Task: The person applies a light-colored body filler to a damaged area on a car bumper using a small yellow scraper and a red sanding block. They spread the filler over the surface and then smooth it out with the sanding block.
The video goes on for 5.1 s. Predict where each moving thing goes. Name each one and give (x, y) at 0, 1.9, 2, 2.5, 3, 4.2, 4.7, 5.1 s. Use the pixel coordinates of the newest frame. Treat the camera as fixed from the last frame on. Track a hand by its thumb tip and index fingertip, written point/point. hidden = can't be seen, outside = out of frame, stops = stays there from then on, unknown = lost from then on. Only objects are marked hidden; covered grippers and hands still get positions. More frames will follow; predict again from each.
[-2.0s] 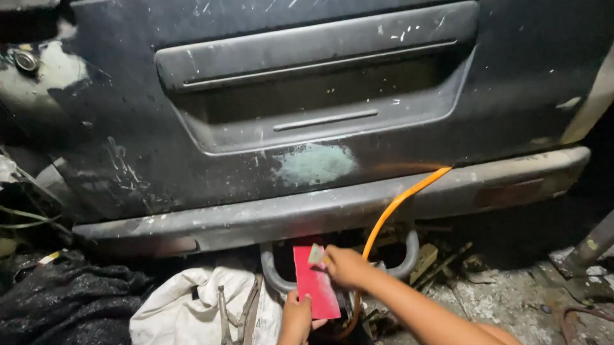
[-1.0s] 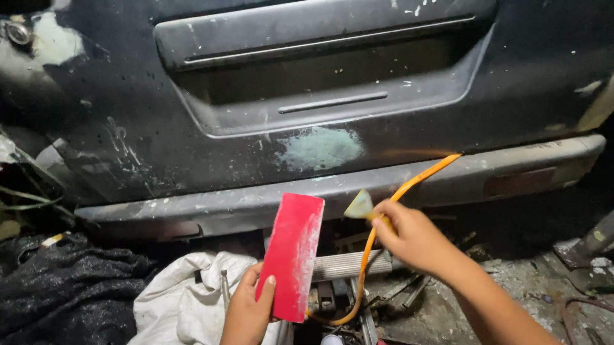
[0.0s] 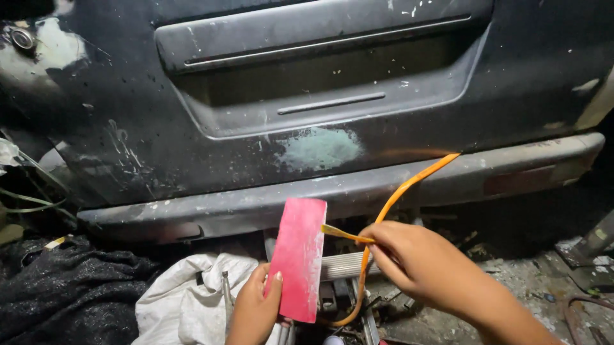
red rectangular spreader: (298, 260) (320, 248) (276, 224) (206, 169) (306, 220) (270, 187) (278, 201) (268, 196)
small yellow scraper: (349, 237) (352, 230) (367, 216) (498, 99) (340, 210) (343, 164) (319, 193) (347, 164)
left hand: (279, 275)/(286, 273) (286, 247)/(291, 255) (275, 258)/(287, 268) (226, 222)/(221, 231) (295, 237)/(293, 226) (274, 211)/(263, 202) (266, 213)/(268, 206) (262, 212)/(260, 205)
right hand: (372, 251)/(361, 247) (385, 245)/(372, 238) (385, 272)/(382, 273) (477, 131)/(459, 148) (350, 215)/(350, 233) (341, 179)/(343, 158) (328, 195)/(315, 179) (354, 171)/(346, 164)

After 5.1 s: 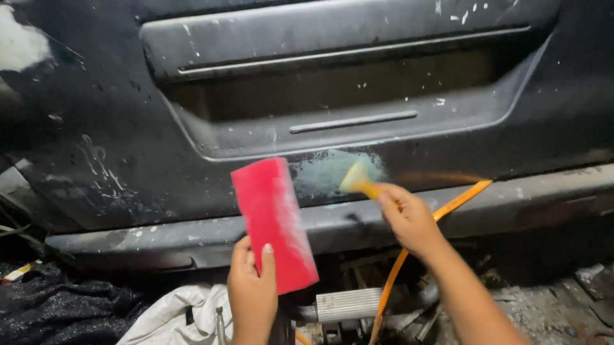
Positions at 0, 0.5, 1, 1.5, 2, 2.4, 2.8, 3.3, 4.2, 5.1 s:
red rectangular spreader: (275, 226) (280, 226) (299, 176) (323, 174) (340, 184) (350, 186) (354, 199) (282, 188) (277, 183) (281, 192)
small yellow scraper: (369, 188) (349, 221) (408, 195) (464, 204) (469, 207) (463, 205) (462, 206) (401, 166) (390, 162) (391, 162)
left hand: (268, 246)/(266, 236) (278, 247)/(269, 234) (278, 199)/(290, 181) (315, 196)/(329, 179) (328, 203)/(344, 187) (334, 207)/(352, 189) (328, 235)/(347, 203) (282, 209)/(284, 209) (281, 204)/(283, 206) (285, 209)/(284, 208)
right hand: (379, 198)/(368, 188) (360, 230)/(339, 207) (411, 197)/(401, 193) (473, 205)/(464, 201) (478, 208)/(467, 201) (473, 208)/(462, 202) (476, 203)/(452, 206) (407, 167)/(398, 163) (397, 159)/(389, 157) (397, 162)/(388, 160)

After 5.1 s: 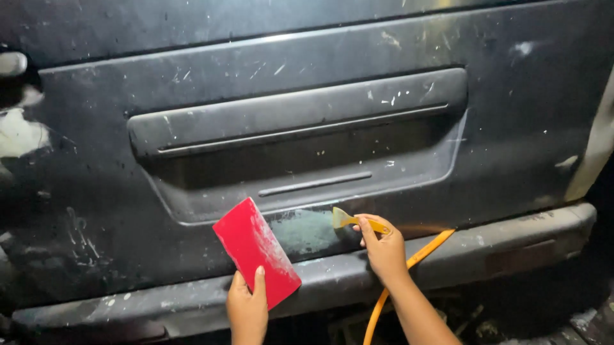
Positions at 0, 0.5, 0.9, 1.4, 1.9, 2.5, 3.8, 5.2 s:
red rectangular spreader: (256, 254) (265, 262) (256, 282) (270, 276) (252, 246) (254, 254) (261, 264) (239, 265)
small yellow scraper: (357, 220) (344, 230) (355, 227) (360, 230) (360, 217) (346, 217) (353, 220) (359, 216)
left hand: (259, 271)/(260, 269) (265, 279)/(263, 277) (256, 298)/(255, 299) (273, 296)/(269, 293) (252, 261)/(251, 260) (254, 272)/(253, 275) (261, 278)/(263, 277) (240, 281)/(243, 279)
right hand: (362, 220)/(354, 218) (349, 236)/(342, 232) (365, 226)/(355, 225) (368, 235)/(366, 230) (367, 215)/(363, 214) (355, 217)/(349, 214) (361, 219)/(351, 233) (366, 216)/(356, 225)

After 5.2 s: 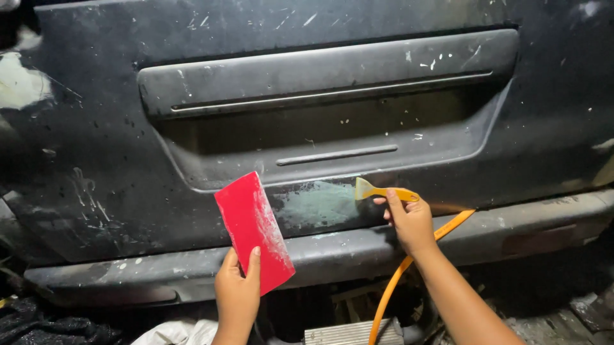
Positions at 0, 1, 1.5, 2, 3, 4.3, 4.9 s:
red rectangular spreader: (254, 235) (270, 236) (271, 235) (272, 238) (327, 270) (322, 210) (319, 214)
small yellow scraper: (381, 192) (360, 178) (362, 181) (382, 171) (394, 236) hidden (376, 204)
left hand: (255, 251)/(258, 249) (269, 251)/(270, 249) (270, 251)/(272, 245) (271, 251)/(274, 242) (317, 276)/(347, 283) (293, 216)/(292, 223) (290, 218)/(289, 234)
right hand: (389, 191)/(376, 201) (359, 177)/(356, 178) (361, 176)/(358, 180) (380, 163)/(371, 177) (367, 233)/(362, 227) (357, 196)/(361, 212) (351, 199)/(374, 223)

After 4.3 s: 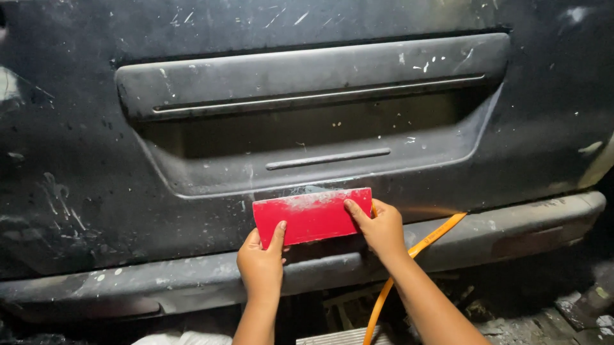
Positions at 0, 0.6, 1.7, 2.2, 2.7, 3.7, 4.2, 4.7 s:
red rectangular spreader: (313, 218) (309, 221) (305, 218) (307, 229) (302, 231) (312, 239) (290, 262) (241, 282)
small yellow scraper: hidden (368, 210) (365, 208) (362, 214) (363, 218) (364, 228) (359, 235) (354, 242)
left hand: (282, 224)/(282, 232) (279, 227)/(279, 243) (275, 226)/(276, 238) (276, 235)/(277, 251) (272, 239)/(270, 244) (283, 243)/(281, 253) (252, 255)/(257, 251) (193, 263)/(201, 265)
right hand: (348, 202)/(353, 218) (343, 205)/(367, 229) (341, 208)/(356, 228) (339, 215)/(369, 234) (341, 218)/(353, 234) (343, 227)/(379, 240) (392, 220)/(383, 228) (357, 235)/(347, 239)

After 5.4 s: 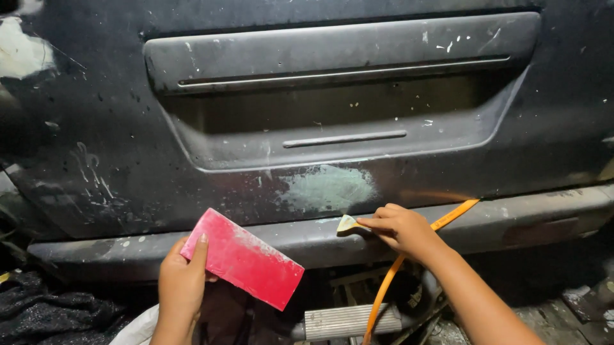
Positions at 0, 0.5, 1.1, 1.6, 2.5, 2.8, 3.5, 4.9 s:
red rectangular spreader: (243, 259) (247, 259) (259, 254) (254, 255) (255, 259) stops
small yellow scraper: (362, 225) (350, 224) (342, 232) (343, 222) (350, 209) (348, 205) (342, 209) (323, 217)
left hand: (203, 238)/(211, 244) (209, 236)/(215, 243) (223, 232)/(230, 237) (219, 233)/(224, 237) (220, 235)/(225, 238) (222, 236)/(228, 239) stops
right hand: (376, 229)/(357, 221) (362, 228)/(345, 220) (350, 238)/(335, 228) (354, 229)/(343, 222) (354, 212)/(353, 215) (351, 209)/(350, 210) (346, 215)/(344, 216) (325, 221)/(324, 221)

